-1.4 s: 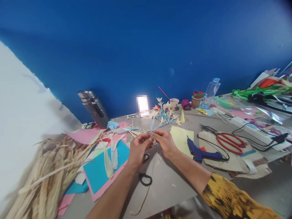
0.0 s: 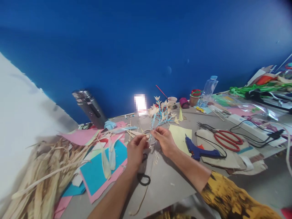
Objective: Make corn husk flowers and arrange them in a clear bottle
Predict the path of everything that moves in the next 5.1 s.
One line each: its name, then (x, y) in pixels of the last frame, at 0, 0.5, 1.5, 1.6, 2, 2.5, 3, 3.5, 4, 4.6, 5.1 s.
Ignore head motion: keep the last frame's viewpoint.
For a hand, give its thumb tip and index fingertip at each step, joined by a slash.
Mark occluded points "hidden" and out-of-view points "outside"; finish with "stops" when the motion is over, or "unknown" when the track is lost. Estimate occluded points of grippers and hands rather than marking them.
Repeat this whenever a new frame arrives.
corn husk flower sprig with blue stem: (154, 123) (154, 124) (154, 124) (154, 125) (152, 125) (147, 127) (142, 126) (146, 122) (149, 128) (154, 127) (153, 129)
left hand: (148, 137)/(147, 137) (150, 141)/(150, 140) (149, 141)/(151, 145) (150, 141)/(151, 146) (152, 138)/(150, 138) (152, 138)/(149, 142) (146, 136)/(144, 139) (146, 137)/(146, 136) (149, 140)/(150, 140) stops

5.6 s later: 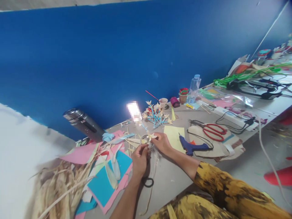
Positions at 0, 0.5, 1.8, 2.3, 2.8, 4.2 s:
corn husk flower sprig with blue stem: (147, 133) (146, 134) (141, 136) (137, 138) (137, 141) (153, 124)
left hand: (147, 147)/(148, 147) (145, 146)/(147, 148) (141, 144)/(141, 141) (143, 146)/(143, 145) unknown
right hand: (151, 139)/(149, 141) (150, 139)/(150, 142) (147, 145)/(146, 148) (146, 148)/(144, 150) (145, 151)/(144, 153) (150, 134)/(150, 135)

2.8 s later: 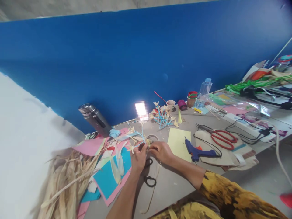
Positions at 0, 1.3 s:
corn husk flower sprig with blue stem: (142, 139) (159, 124)
right hand: (150, 150)/(149, 152) (156, 133)/(156, 135)

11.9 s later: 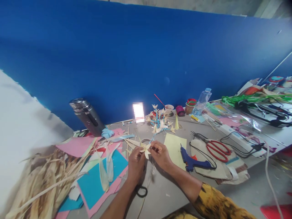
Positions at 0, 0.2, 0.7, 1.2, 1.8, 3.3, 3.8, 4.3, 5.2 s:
corn husk flower sprig with blue stem: (151, 141) (152, 140) (158, 131) (158, 121) (158, 122) (159, 119) (159, 119) (159, 119) hidden
thin wire: hidden hidden hidden hidden hidden hidden (130, 183) (132, 181) (153, 161)
left hand: (145, 151)/(146, 153) (145, 151)/(147, 153) (144, 150)/(145, 149) (142, 154)/(146, 160) (149, 157)/(152, 158) (105, 174)/(106, 168) (121, 158)/(124, 162) (147, 166)/(148, 168) (153, 158)/(151, 159)
right hand: (147, 148)/(148, 152) (148, 149)/(147, 151) (152, 142)/(151, 145) (160, 130)/(158, 131) (160, 129)/(158, 130) (166, 188)/(165, 192) (167, 187)/(166, 191) (167, 188)/(165, 192) (162, 164)/(159, 164)

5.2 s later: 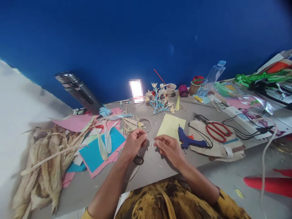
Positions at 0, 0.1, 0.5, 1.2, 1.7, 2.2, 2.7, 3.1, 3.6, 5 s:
red-handled scissors: (211, 125) (211, 125) (211, 125) (211, 125) (208, 123) (207, 123) (220, 117) (196, 140) (159, 153) (157, 156)
thin wire: (147, 138) (150, 138) (145, 133) (152, 144) (148, 142) (150, 140) (148, 140) (147, 139) (143, 143) (141, 145)
left hand: (147, 135)/(145, 136) (151, 139)/(148, 139) (129, 136)/(132, 137) (153, 142)/(150, 147) (147, 141)/(145, 143) (152, 139)/(148, 143) (149, 140)/(147, 141) (148, 139)/(145, 138) (144, 145)/(143, 143) (142, 148)/(141, 148)
right hand: (156, 141)/(153, 141) (152, 135)/(151, 137) (163, 124)/(163, 129) (152, 137)/(153, 144) (216, 123)/(214, 125) (214, 126)/(214, 129) (230, 119)/(227, 115) (201, 150)/(188, 141) (157, 158)/(155, 163) (153, 159)/(156, 166)

